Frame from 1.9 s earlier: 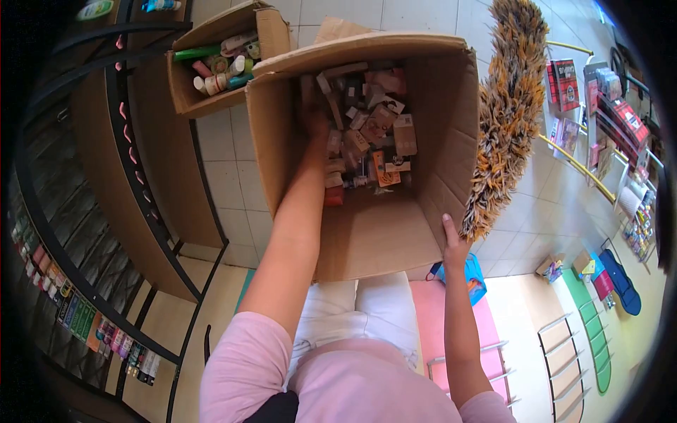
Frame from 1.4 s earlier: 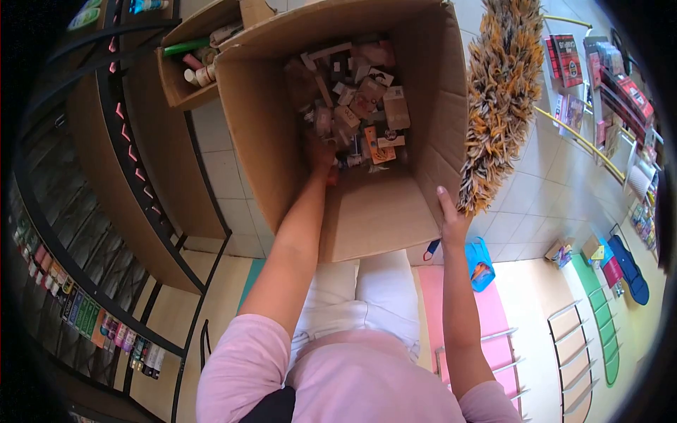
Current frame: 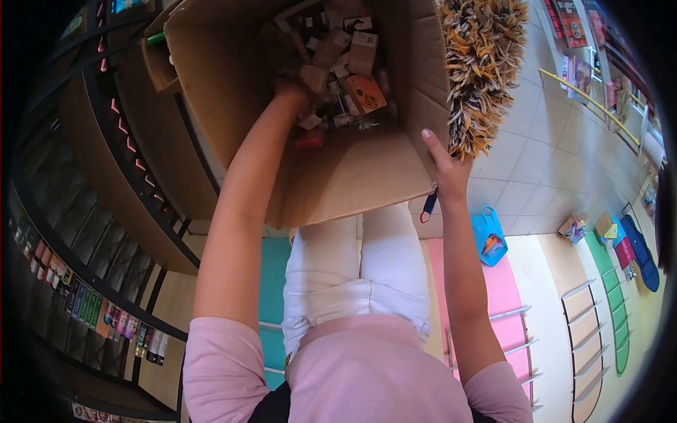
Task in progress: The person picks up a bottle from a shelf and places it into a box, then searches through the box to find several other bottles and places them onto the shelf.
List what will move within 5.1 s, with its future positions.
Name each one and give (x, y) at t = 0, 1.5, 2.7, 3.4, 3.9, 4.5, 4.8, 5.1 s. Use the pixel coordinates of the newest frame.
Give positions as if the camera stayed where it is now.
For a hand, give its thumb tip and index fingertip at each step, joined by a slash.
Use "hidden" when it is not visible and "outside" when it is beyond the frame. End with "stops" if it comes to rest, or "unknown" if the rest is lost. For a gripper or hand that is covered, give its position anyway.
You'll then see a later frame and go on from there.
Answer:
brown feather duster: (481, 72) (499, 56) (95, 331) (216, 329) (188, 333) (159, 338) (165, 341) (175, 344)
small yellow-labelled bottle with black cap: hidden (344, 115) (139, 342) (161, 341) (141, 303) (94, 286) (72, 330) (67, 302)
left hand: (305, 107)/(306, 94) (349, 101)/(365, 104) (132, 343)/(119, 335) (158, 344)/(155, 338) (139, 310)/(136, 299) (109, 310)/(104, 289) (110, 316)/(101, 291) (113, 309)/(105, 288)
right hand: (426, 134)/(446, 120) (459, 147)/(464, 140) (251, 381)/(242, 369) (212, 334)/(205, 324) (131, 309)/(132, 300) (92, 287)/(90, 285) (69, 329)/(64, 326) (64, 300)/(64, 302)

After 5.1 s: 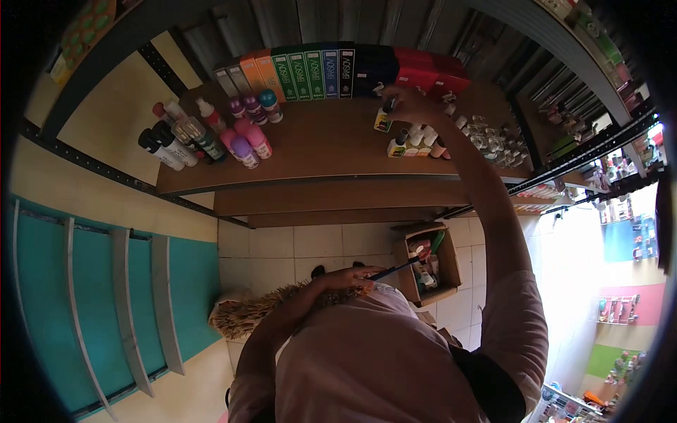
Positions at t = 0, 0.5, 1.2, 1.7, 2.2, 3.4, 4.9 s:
small yellow-labelled bottle with black cap: (384, 118) (386, 129) (392, 134) stops
right hand: (389, 116)/(383, 99) (398, 128)/(387, 119) (403, 127)/(391, 123) (402, 125)/(393, 125) (400, 124)/(394, 126) (406, 137)/(398, 126) (406, 130)/(404, 131)

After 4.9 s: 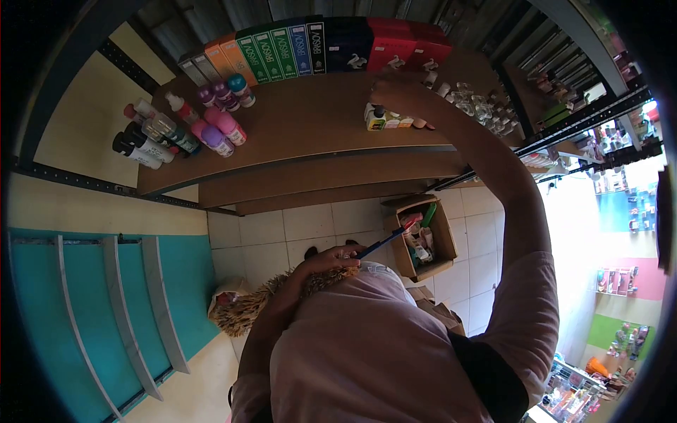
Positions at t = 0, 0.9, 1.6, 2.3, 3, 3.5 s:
right hand: (384, 100)/(381, 102) (373, 96)/(378, 92) (374, 99)/(380, 97) (400, 86)/(394, 79) (394, 85)/(392, 85) (392, 87)/(390, 85)

